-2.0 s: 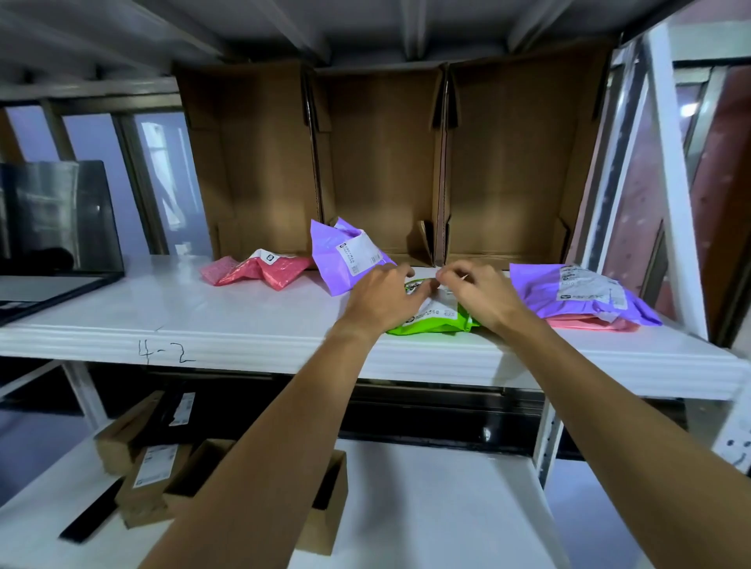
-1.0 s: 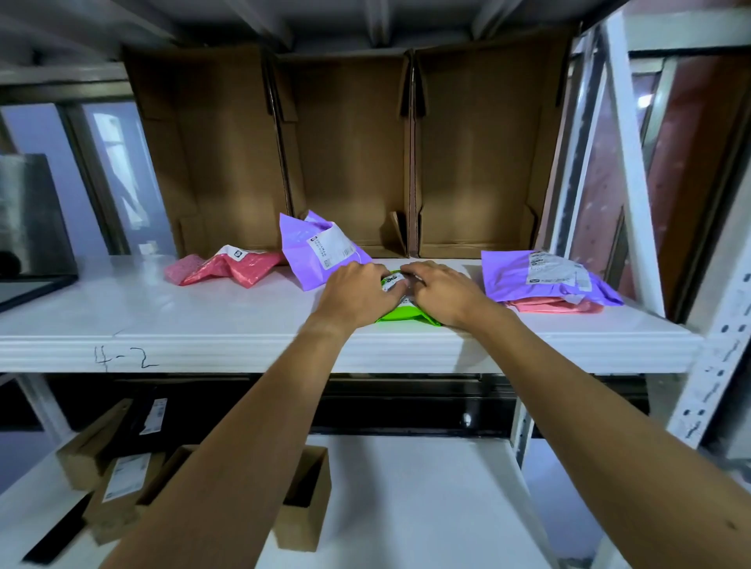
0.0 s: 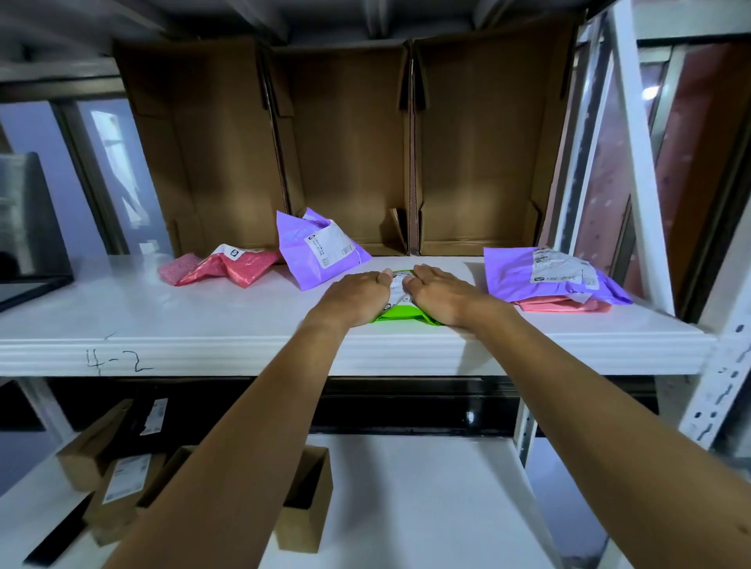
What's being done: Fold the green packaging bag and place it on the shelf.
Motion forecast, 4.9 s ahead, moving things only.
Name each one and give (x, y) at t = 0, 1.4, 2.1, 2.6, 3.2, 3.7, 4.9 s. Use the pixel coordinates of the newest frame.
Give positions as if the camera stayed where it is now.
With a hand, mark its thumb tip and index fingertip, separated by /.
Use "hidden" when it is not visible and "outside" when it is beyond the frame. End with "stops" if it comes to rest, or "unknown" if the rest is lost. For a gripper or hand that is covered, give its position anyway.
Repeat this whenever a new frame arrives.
left hand: (375, 274)/(371, 268) (397, 280)/(404, 277) (399, 287)/(398, 269) (401, 281)/(398, 269) (396, 285)/(402, 276) (399, 279)/(407, 270) (383, 283)/(376, 273)
right hand: (409, 286)/(416, 290) (412, 281)/(405, 286) (406, 285)/(404, 272) (409, 285)/(404, 271) (415, 265)/(411, 262) (412, 282)/(415, 287) (417, 278)/(419, 283)

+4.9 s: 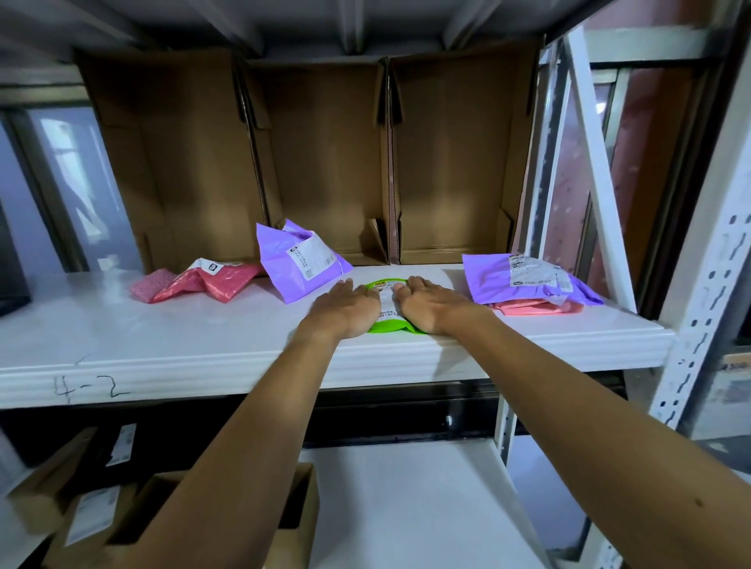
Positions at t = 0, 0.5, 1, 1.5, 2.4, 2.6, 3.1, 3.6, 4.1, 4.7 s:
green packaging bag: (390, 305) (389, 305) (389, 313) (389, 308) (408, 291) (422, 284) (504, 257) (549, 255) (541, 265) (537, 269)
left hand: (369, 293)/(360, 283) (366, 292)/(365, 285) (384, 296)/(385, 275) (378, 298)/(372, 284) (379, 282)/(379, 275) (406, 277)/(398, 259) (486, 266)/(472, 242) (528, 268)/(515, 240) (528, 279)/(508, 257) (523, 280)/(507, 265)
right hand: (403, 287)/(403, 292) (403, 285)/(405, 289) (391, 296)/(388, 275) (393, 300)/(397, 293) (414, 289)/(404, 274) (424, 288)/(415, 269) (502, 271)/(499, 243) (539, 269)/(537, 246) (528, 279)/(526, 248) (528, 275)/(520, 254)

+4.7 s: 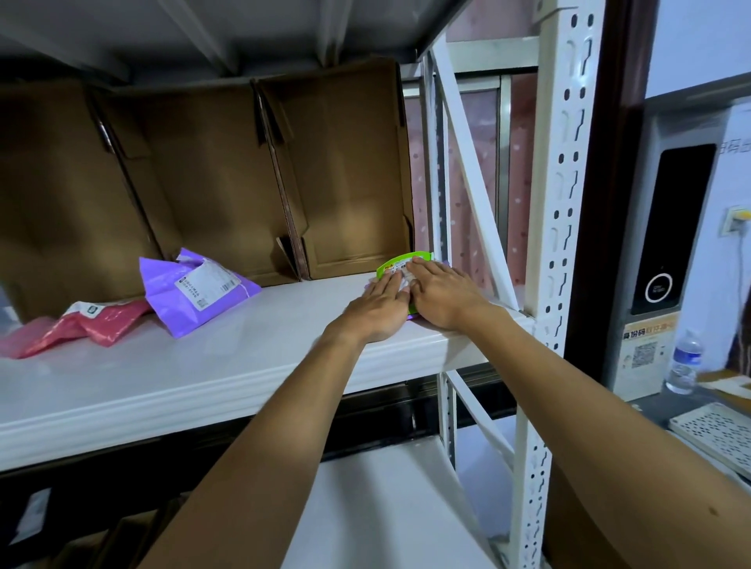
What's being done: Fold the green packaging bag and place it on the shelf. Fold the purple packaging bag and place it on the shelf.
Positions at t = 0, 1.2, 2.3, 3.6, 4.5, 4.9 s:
green packaging bag: (406, 276) (393, 266) (302, 301) stops
purple packaging bag: (195, 291) (195, 291) (196, 286) (209, 286) (248, 306) (249, 316)
left hand: (407, 286)/(399, 271) (391, 278)/(391, 255) (159, 297)/(173, 274) (186, 307)/(205, 281) (232, 320)/(235, 293) (180, 284)/(207, 308)
right hand: (412, 280)/(408, 260) (390, 291)/(402, 269) (240, 322)/(263, 296) (230, 321)/(255, 311) (251, 312)/(253, 298) (264, 312)/(253, 293)

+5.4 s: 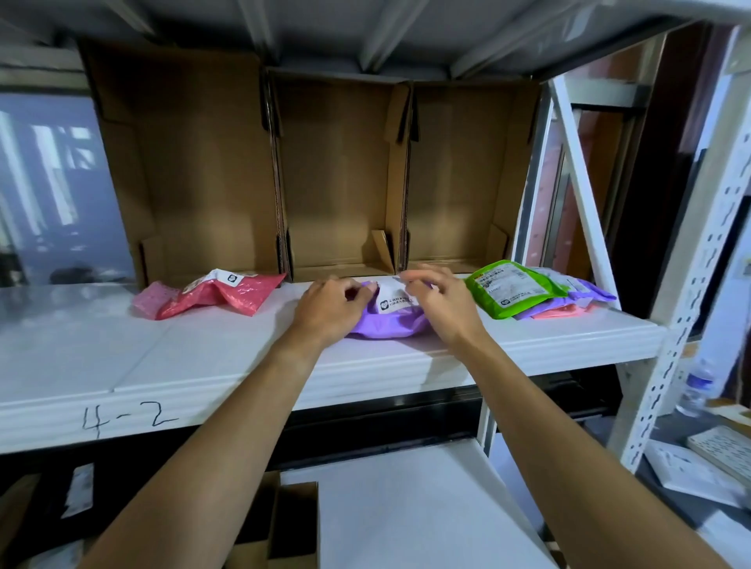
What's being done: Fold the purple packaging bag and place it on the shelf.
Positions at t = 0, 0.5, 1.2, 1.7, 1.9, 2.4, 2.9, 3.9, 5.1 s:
purple packaging bag: (388, 309) (379, 307) (377, 313) stops
left hand: (373, 282)/(367, 293) (350, 293)/(350, 289) (358, 286)/(364, 278) (380, 304)/(377, 289) (382, 301)/(379, 289) (381, 300)/(379, 288) (362, 289)/(370, 296) (362, 297)/(364, 289) (365, 302)/(369, 289)
right hand: (412, 284)/(397, 275) (401, 294)/(391, 300) (385, 303)/(381, 293) (393, 301)/(383, 292) (392, 300)/(382, 290) (390, 304)/(377, 300) (384, 291)/(389, 301) (378, 299)/(373, 295) (377, 305)/(374, 295)

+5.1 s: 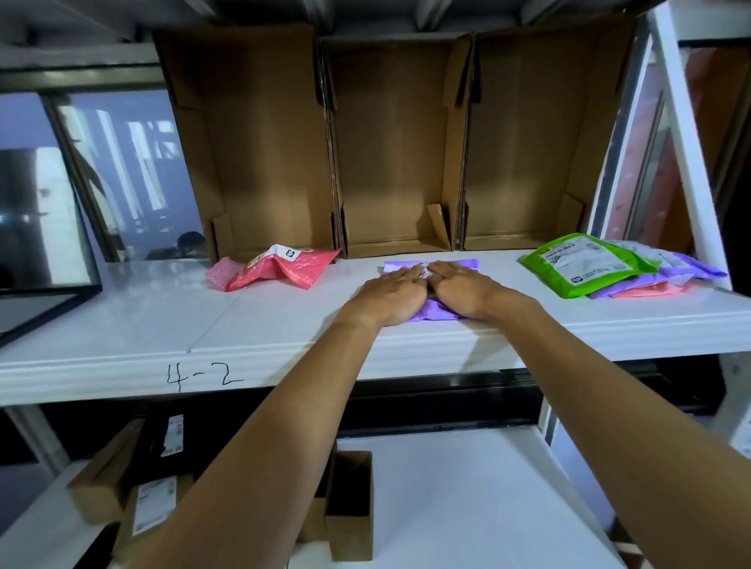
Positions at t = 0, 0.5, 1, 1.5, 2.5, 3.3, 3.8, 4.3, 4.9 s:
left hand: (418, 277)/(422, 265) (420, 280)/(420, 267) (418, 279)/(418, 270) (416, 287)/(414, 278) (435, 282)/(431, 266) (420, 281)/(408, 276) (409, 289)/(394, 273) (410, 270)/(395, 275) (431, 269)/(405, 285)
right hand: (431, 280)/(428, 271) (435, 278)/(431, 268) (425, 279)/(430, 269) (433, 281)/(433, 273) (439, 277)/(434, 263) (440, 276)/(440, 272) (444, 279)/(444, 269) (461, 256)/(467, 256) (457, 253)/(469, 252)

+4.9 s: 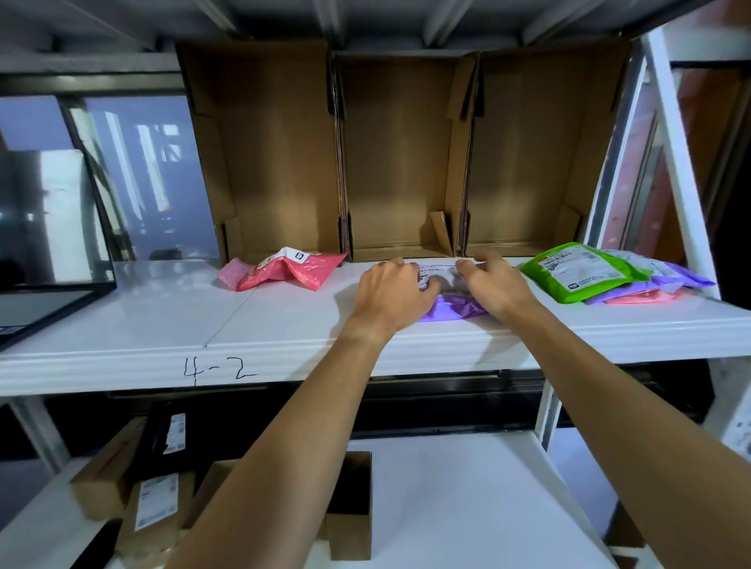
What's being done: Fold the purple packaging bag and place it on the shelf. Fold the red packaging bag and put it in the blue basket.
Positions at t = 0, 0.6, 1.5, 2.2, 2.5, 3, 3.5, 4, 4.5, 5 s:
purple packaging bag: (446, 290) (451, 287) (507, 277) (548, 276) (547, 273) (554, 271) (544, 278) stops
red packaging bag: (284, 269) (284, 269) (284, 269) (284, 269) (284, 269) (284, 269) (284, 269) (267, 270) (268, 271) (287, 269)
left hand: (436, 274)/(411, 288) (442, 274)/(420, 283) (516, 309)/(497, 272) (550, 302)/(524, 285) (549, 299)/(509, 285) (470, 279)/(466, 275) (381, 280)/(376, 255) (342, 286)/(334, 256) (314, 286)/(307, 258) (334, 284)/(294, 255)
right hand: (460, 259)/(472, 258) (465, 255)/(462, 252) (548, 295)/(529, 264) (579, 286)/(571, 273) (576, 286)/(573, 266) (507, 290)/(514, 251) (400, 274)/(409, 258) (353, 273)/(374, 268) (346, 281)/(364, 259) (355, 280)/(367, 261)

